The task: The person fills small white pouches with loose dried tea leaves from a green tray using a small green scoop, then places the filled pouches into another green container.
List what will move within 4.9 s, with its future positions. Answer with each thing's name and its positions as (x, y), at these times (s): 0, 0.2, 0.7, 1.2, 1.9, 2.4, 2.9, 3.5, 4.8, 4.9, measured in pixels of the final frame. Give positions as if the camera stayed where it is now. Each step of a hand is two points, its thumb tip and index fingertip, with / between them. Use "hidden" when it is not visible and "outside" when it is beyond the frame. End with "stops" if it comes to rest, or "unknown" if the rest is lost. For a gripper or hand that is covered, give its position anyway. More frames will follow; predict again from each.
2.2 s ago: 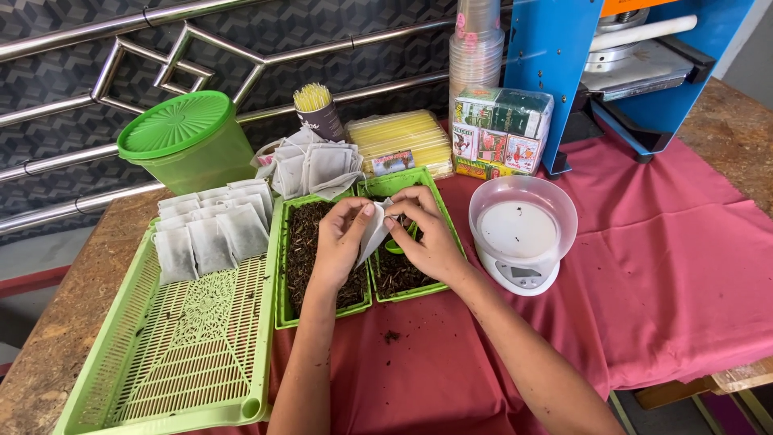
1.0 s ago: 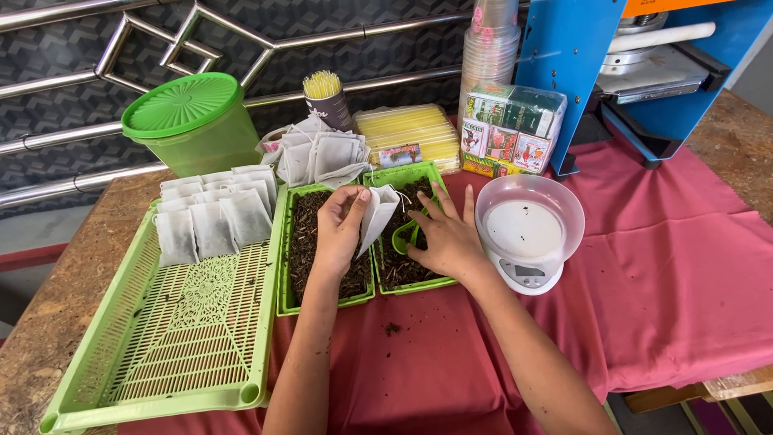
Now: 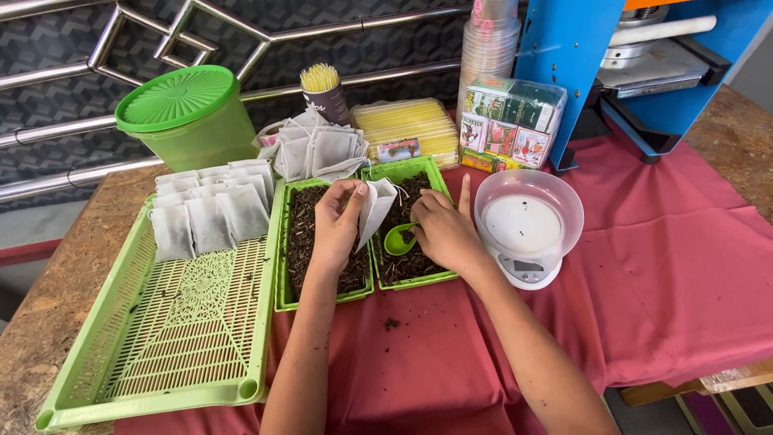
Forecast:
small white tea pouch: (376, 208) (375, 208) (373, 207) (372, 206) (370, 206) (372, 207) (369, 204) (356, 203) (381, 224) (384, 224)
small green plastic scoop: (402, 238) (400, 230) (402, 234) (388, 233) (394, 224) (413, 202) (411, 216) (422, 215) (426, 204) (426, 204)
left hand: (362, 184)/(369, 186) (360, 183)/(367, 185) (357, 183)/(366, 184) (356, 182)/(364, 183) (354, 181)/(363, 183) (355, 182)/(364, 184) (346, 183)/(356, 183) (342, 188)/(349, 190) (379, 208)/(381, 209) (380, 208)/(382, 208)
right hand: (414, 228)/(415, 223) (416, 225)/(413, 211) (421, 239)/(408, 224) (392, 219)/(388, 222) (393, 222)/(388, 220) (412, 206)/(406, 194) (411, 206)/(416, 213) (424, 193)/(429, 208) (438, 180)/(431, 200) (437, 180)/(430, 201)

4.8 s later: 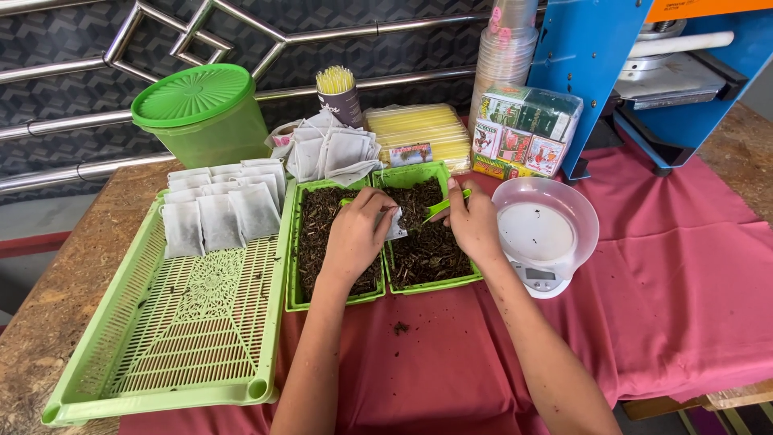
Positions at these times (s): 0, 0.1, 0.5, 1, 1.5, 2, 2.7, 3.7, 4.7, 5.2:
small white tea pouch: (395, 225) (397, 226) (409, 230) (402, 220) (397, 214) (400, 215) (394, 213) (375, 200) (376, 198) (392, 208)
small green plastic scoop: (441, 207) (441, 206) (440, 207) (420, 201) (417, 197) (422, 196) (426, 181) (429, 191) (440, 216) (458, 195)
left hand: (393, 209)/(395, 210) (395, 209)/(396, 209) (408, 213)/(410, 214) (393, 204)/(397, 205) (383, 199)/(385, 199) (386, 202)/(390, 198) (374, 198)/(379, 195) (349, 187)/(356, 183) (351, 185)/(357, 181) (380, 194)/(385, 193)
right hand: (453, 183)/(444, 203) (451, 184)/(443, 204) (444, 182)/(438, 206) (423, 196)/(413, 203) (437, 190)/(425, 184) (448, 188)/(436, 183) (471, 186)/(460, 178) (443, 192)/(440, 183) (459, 184)/(454, 204) (494, 170)/(480, 188)

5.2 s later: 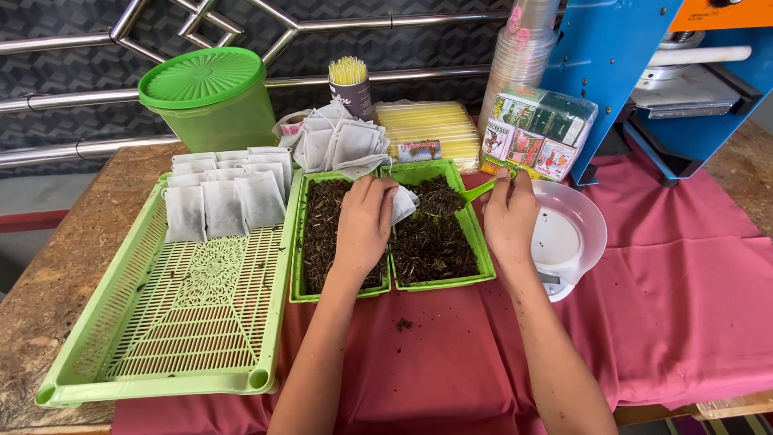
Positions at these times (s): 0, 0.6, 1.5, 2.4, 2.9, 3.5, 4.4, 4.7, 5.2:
small white tea pouch: (403, 204) (411, 212) (420, 220) (408, 211) (402, 211) (389, 202) (409, 211) (411, 211) (424, 201)
small green plastic scoop: (469, 195) (464, 193) (449, 194) (447, 188) (438, 192) (442, 226) (450, 227) stops
left hand: (392, 189)/(397, 188) (402, 197)/(406, 193) (417, 204)/(416, 201) (391, 191)/(394, 192) (381, 185)/(387, 187) (358, 181)/(367, 181) (388, 187)/(393, 184) (394, 189)/(397, 187) (411, 194)/(413, 193)
right hand: (507, 171)/(491, 189) (492, 175)/(478, 189) (453, 187)/(445, 203) (473, 185)/(466, 181) (452, 202)/(447, 193) (452, 189)/(456, 178) (418, 212)/(426, 209) (416, 213)/(421, 208) (442, 192)/(429, 188)

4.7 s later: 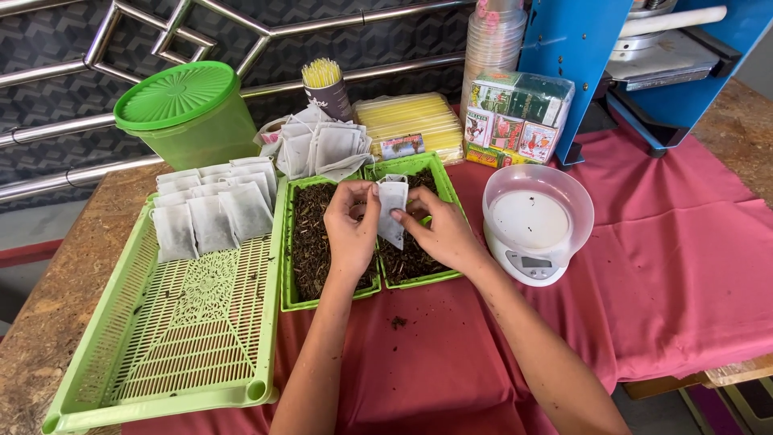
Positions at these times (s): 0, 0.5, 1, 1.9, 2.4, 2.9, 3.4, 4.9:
small white tea pouch: (391, 209) (404, 197) (395, 194) (405, 193) (400, 188) (400, 172) (396, 179) (387, 187)
left hand: (371, 189)/(375, 187) (390, 192)/(392, 191) (379, 190)/(384, 194) (388, 192)/(391, 200) (411, 198)/(402, 199) (393, 193)/(388, 197) (393, 194)/(389, 201) (391, 193)/(388, 186)
right hand: (396, 211)/(402, 205) (421, 186)/(409, 184) (411, 196)/(432, 156) (423, 184)/(420, 186) (420, 187)/(420, 185) (409, 200)/(408, 189) (406, 199)/(402, 193) (402, 205)/(398, 204)

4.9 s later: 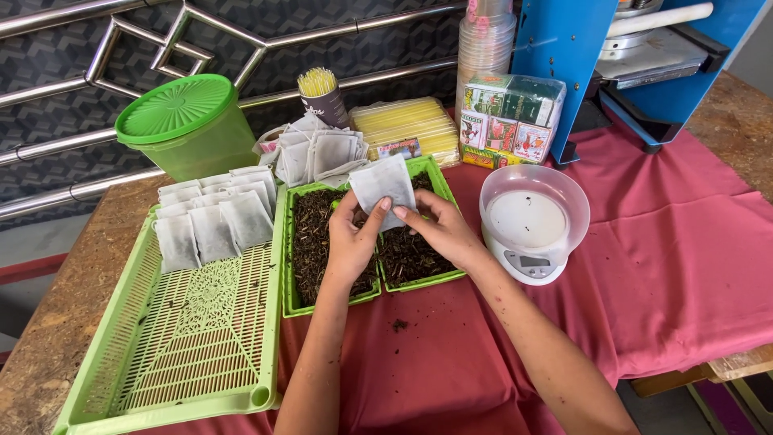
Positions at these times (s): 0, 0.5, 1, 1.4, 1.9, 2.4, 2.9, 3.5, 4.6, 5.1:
small white tea pouch: (383, 190) (399, 176) (384, 180) (388, 188) (375, 192) (381, 193) (384, 191) (383, 196) stops
left hand: (387, 195)/(384, 188) (396, 202)/(394, 220) (386, 197)/(380, 184) (390, 201)/(383, 180) (380, 197)/(378, 180) (387, 200)/(375, 184) (390, 197)/(377, 181) (387, 201)/(376, 189) (388, 199)/(387, 195) (390, 199)/(389, 197)
right hand: (398, 207)/(394, 206) (410, 196)/(404, 198) (400, 204)/(395, 210) (403, 202)/(403, 214) (611, 208)/(604, 201) (553, 265)/(563, 228) (543, 270)/(558, 230) (579, 252)/(579, 239) stops

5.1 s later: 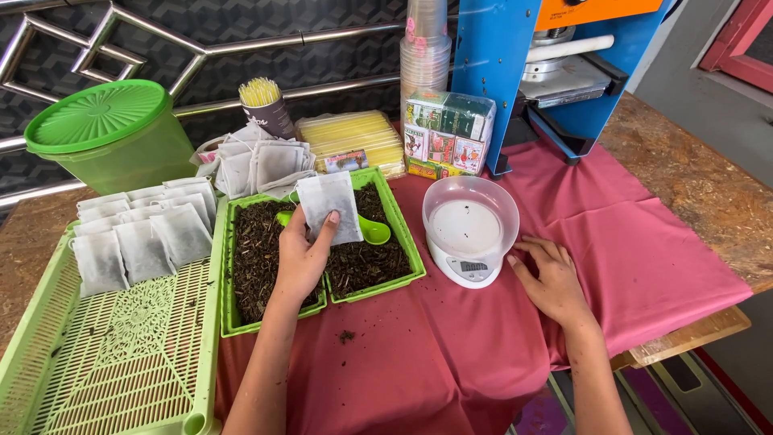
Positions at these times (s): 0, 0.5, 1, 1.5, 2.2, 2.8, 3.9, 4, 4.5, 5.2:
small white tea pouch: (329, 208) (454, 243) (467, 201) (460, 204) (460, 204) (460, 204) (422, 173) (406, 159) (296, 195) (307, 196)
left hand: (333, 209)/(333, 207) (452, 259)/(446, 242) (463, 174)/(458, 173) (408, 166)/(406, 160) (394, 168)/(401, 166) (403, 172)/(410, 172) (394, 138)/(397, 145) (427, 159)/(401, 144) (307, 216)/(312, 221) (293, 213)/(302, 207)
right hand: (509, 256)/(512, 246) (486, 244)/(481, 227) (477, 183)/(479, 182) (554, 174)/(542, 181) (545, 176)/(533, 188) (544, 174)/(528, 184) (446, 154)/(447, 151) (438, 150)/(436, 148) (318, 207)/(320, 210) (322, 221)/(319, 224)

